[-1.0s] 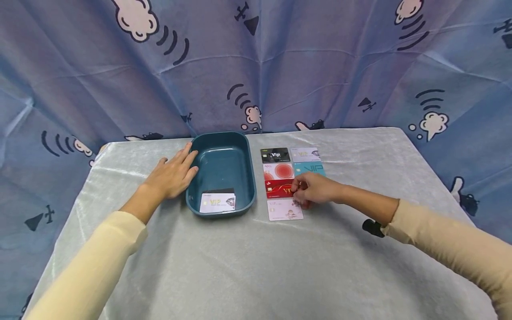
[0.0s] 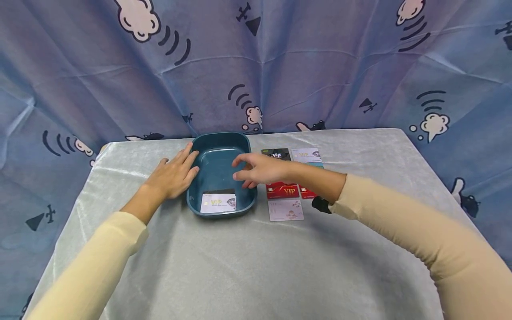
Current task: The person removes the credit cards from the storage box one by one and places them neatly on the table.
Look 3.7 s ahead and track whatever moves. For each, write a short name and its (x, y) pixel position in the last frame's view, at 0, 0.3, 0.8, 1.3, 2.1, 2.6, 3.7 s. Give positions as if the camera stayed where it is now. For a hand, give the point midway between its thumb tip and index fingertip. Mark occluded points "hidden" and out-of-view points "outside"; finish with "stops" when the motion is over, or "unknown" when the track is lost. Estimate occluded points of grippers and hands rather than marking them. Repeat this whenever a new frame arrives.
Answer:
right hand: (242, 173) (237, 180) (232, 186) (230, 188) (229, 186) (226, 185) (233, 188)

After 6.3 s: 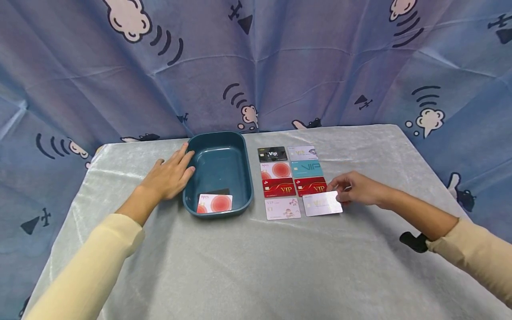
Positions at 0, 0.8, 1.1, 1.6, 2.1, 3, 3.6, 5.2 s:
white card with red circles: (214, 204) (214, 204) (214, 204) (214, 204) (214, 204) (214, 204) (209, 201) (205, 197)
right hand: (338, 196) (335, 197) (327, 184) (283, 159) (245, 165) (228, 186) (224, 186) (219, 185)

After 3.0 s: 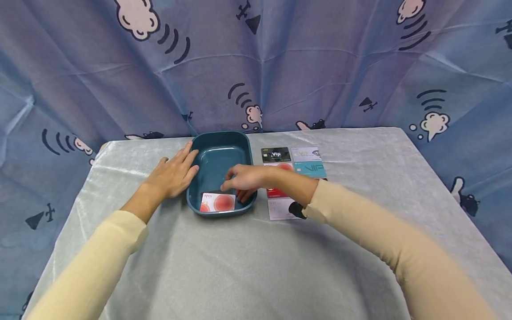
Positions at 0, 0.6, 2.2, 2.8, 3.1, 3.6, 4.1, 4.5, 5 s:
white card with red circles: (218, 203) (215, 201) (211, 196) (218, 189) (232, 183) (253, 186) (274, 222) (288, 226) (292, 230)
right hand: (232, 186) (228, 185) (223, 184) (233, 178) (247, 172) (270, 176) (291, 211) (302, 217) (309, 222)

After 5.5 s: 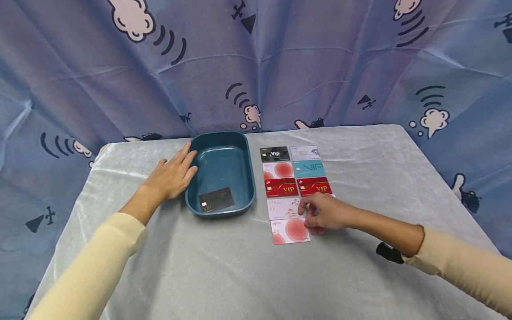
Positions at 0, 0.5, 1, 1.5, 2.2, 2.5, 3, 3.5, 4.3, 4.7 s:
right hand: (309, 221) (289, 185) (252, 164) (235, 172) (226, 179) (224, 178) (223, 181) (224, 186) (230, 187) (231, 186)

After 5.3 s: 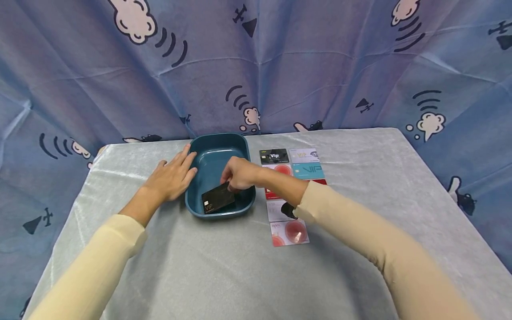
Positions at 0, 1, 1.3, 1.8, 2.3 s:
plain black VIP card: (218, 197) (264, 187) (284, 199) (313, 218) (329, 228)
right hand: (236, 189) (282, 175) (303, 187) (331, 207) (345, 218)

